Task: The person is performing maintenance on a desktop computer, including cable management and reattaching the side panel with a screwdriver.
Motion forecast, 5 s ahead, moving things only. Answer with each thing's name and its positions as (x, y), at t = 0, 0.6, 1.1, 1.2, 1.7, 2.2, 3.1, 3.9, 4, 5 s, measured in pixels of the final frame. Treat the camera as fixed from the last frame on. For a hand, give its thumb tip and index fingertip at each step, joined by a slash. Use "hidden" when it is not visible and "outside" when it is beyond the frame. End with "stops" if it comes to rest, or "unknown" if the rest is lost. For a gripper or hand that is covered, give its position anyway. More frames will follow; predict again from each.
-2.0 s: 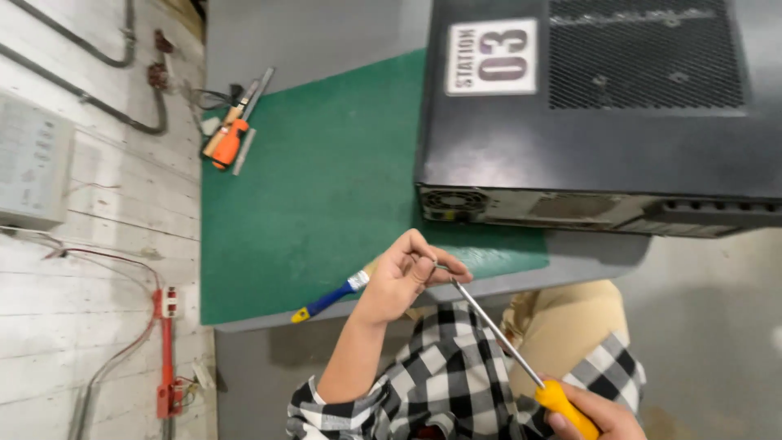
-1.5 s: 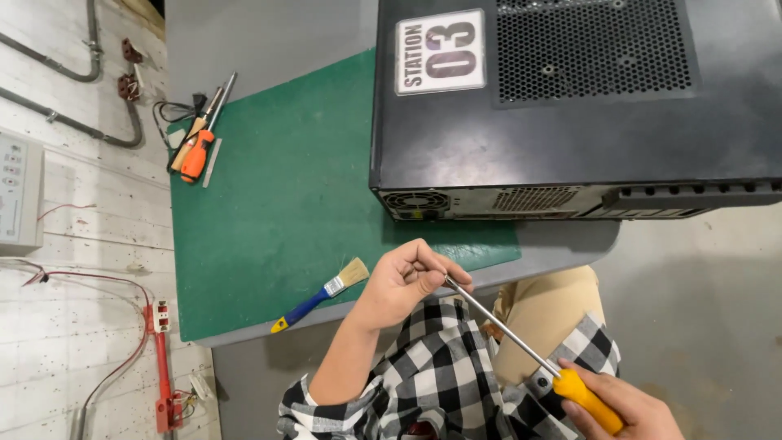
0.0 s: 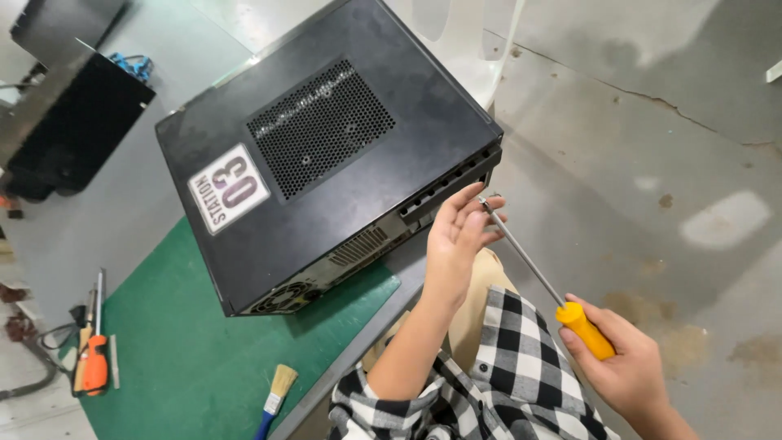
yellow-handled screwdriver: (557, 301) (553, 267) (547, 258) (547, 256) (554, 272) (542, 280) (542, 291) (563, 268) (563, 269) (551, 255)
small metal screw: (481, 199) (465, 176) (464, 167) (465, 166) (465, 174) hidden hidden hidden hidden hidden
left hand: (478, 212)/(480, 187) (457, 191)/(459, 132) (461, 183)/(461, 131) (461, 183)/(461, 131) (473, 183)/(463, 132) (466, 214)/(473, 174) (479, 187)/(475, 188) (473, 172)/(482, 172) (473, 172)/(482, 172) (465, 163)/(476, 163)
right hand: (566, 333)/(570, 306) (571, 303)/(570, 269) (564, 290)/(563, 259) (564, 288)/(563, 257) (583, 302)/(571, 289) (560, 294)/(551, 295) (568, 314)/(564, 311) (609, 332)/(626, 308) (636, 317)/(615, 307) (601, 300)/(583, 292)

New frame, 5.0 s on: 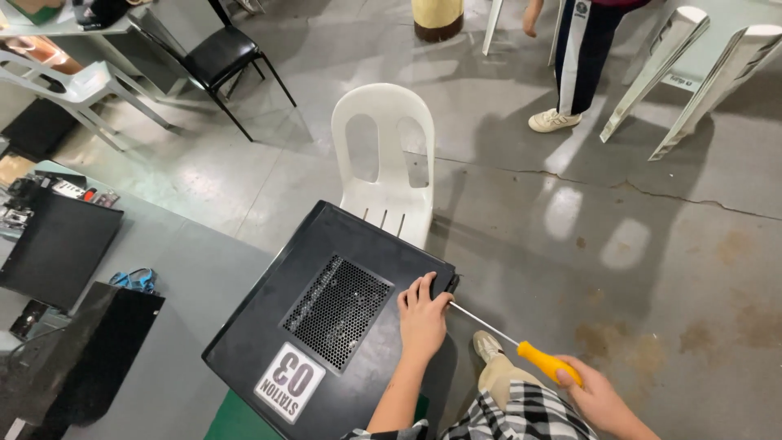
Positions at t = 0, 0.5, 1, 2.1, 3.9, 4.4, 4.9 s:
yellow-handled screwdriver: (518, 345) (519, 344) (521, 336) (517, 334) outside outside outside
black computer case labeled Station 03: (332, 330) (332, 330) (332, 330) (332, 330) hidden (296, 324) (297, 338)
left hand: (442, 305)/(449, 304) (433, 313)/(451, 302) (442, 302)/(446, 299) (440, 299)/(447, 281) outside outside (287, 385)/(265, 367)
right hand: (560, 369)/(548, 363) (557, 367)/(551, 359) (546, 355)/(547, 344) (537, 353)/(536, 353) unknown

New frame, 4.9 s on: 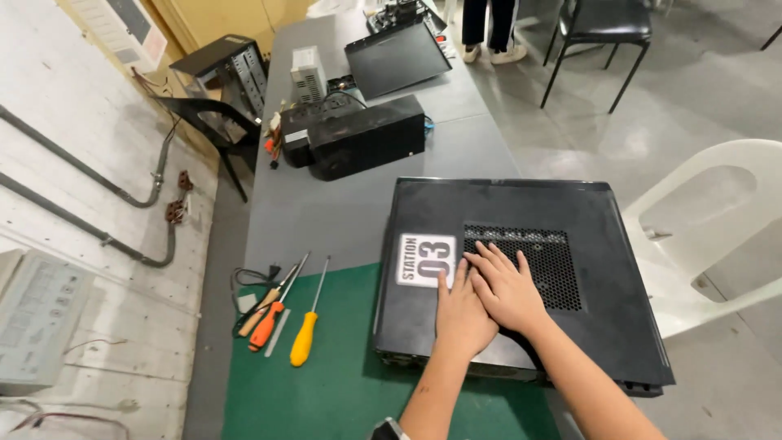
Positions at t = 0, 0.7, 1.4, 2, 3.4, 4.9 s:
black computer case labeled Station 03: (513, 279) (507, 271) (492, 274) (493, 280) (503, 285) (509, 283)
left hand: (499, 304)/(492, 270) (402, 189)/(393, 179) (421, 188)/(418, 180) (444, 195)/(444, 182) (441, 196)/(430, 191) (487, 241)/(485, 231)
right hand: (472, 277)/(465, 256) (461, 292)/(463, 262) (507, 193)/(519, 157) (527, 202)/(541, 185) (513, 205)/(524, 187) (485, 231)/(485, 223)

